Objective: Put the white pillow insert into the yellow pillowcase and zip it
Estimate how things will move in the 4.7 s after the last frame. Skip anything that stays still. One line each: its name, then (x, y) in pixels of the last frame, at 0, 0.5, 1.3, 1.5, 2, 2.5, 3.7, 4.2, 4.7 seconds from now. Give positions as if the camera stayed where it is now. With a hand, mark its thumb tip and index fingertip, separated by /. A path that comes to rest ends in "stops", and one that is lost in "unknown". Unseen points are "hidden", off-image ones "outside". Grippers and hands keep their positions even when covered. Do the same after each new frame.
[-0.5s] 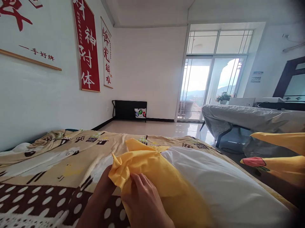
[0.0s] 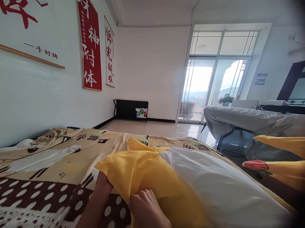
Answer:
yellow pillowcase: (152, 181) (162, 178) (160, 178) (162, 179) (160, 180) (160, 180) (138, 188) (132, 194) (140, 198)
white pillow insert: (222, 187) (222, 187) (222, 187) (222, 187) (222, 187) (222, 187) (217, 191) (213, 197) (213, 197)
right hand: (134, 208)/(134, 213) (139, 184)/(141, 190) (148, 171)/(145, 178) (141, 182)/(139, 187) (142, 177)/(145, 183) (140, 176)/(139, 184) (159, 171)/(161, 175) (160, 208)/(154, 201) (149, 176)/(154, 176)

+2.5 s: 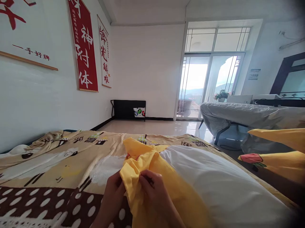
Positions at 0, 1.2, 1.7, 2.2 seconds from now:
yellow pillowcase: (157, 179) (136, 188) (129, 195) (138, 198)
white pillow insert: (219, 185) (213, 186) (209, 193) (209, 193)
left hand: (134, 178)/(132, 182) (101, 166)/(100, 168) unknown
right hand: (137, 176)/(136, 184) (157, 170)/(159, 174) (157, 207)/(152, 200) (145, 175)/(151, 175)

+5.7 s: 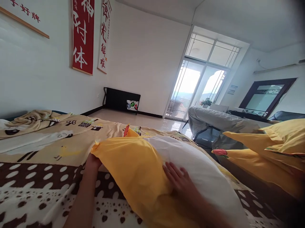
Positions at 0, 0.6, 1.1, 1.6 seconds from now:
yellow pillowcase: (136, 174) (145, 171) (129, 164) (120, 163)
white pillow insert: (195, 174) (185, 163) (184, 176) (184, 178)
left hand: (99, 142)/(104, 140) (127, 146)/(126, 145) (133, 164)/(138, 166) (149, 172)/(145, 173)
right hand: (167, 184)/(162, 168) (158, 163)/(153, 160) (147, 186)/(147, 180) (168, 197)/(158, 179)

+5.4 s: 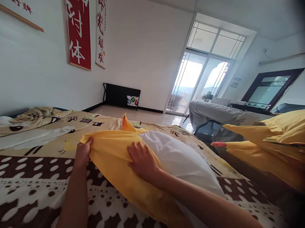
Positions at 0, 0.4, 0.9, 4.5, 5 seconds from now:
yellow pillowcase: (126, 166) (135, 166) (137, 165) (141, 150) (151, 147)
white pillow insert: (181, 168) (185, 171) (185, 171) (207, 167) (220, 169)
right hand: (130, 164)/(129, 149) (142, 148)/(145, 146) (135, 152)/(133, 148) (140, 117)/(145, 124) (162, 112)/(169, 122)

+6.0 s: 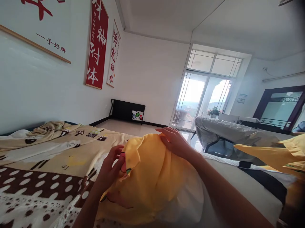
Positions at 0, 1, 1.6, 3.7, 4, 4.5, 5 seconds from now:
yellow pillowcase: (150, 174) (144, 177) (144, 178) (140, 179) (138, 179) (147, 178) (141, 175)
white pillow insert: (222, 193) (214, 193) (224, 193) (224, 194) (224, 193) (238, 199) (218, 192)
left hand: (124, 157)/(125, 150) (115, 161)/(118, 165) (107, 175)/(112, 170) unknown
right hand: (160, 136)/(154, 132) (137, 151)/(133, 146) (120, 183)/(117, 185) (137, 145)/(139, 153) (129, 161)/(129, 159) (116, 190)/(114, 189) (135, 139)/(141, 146)

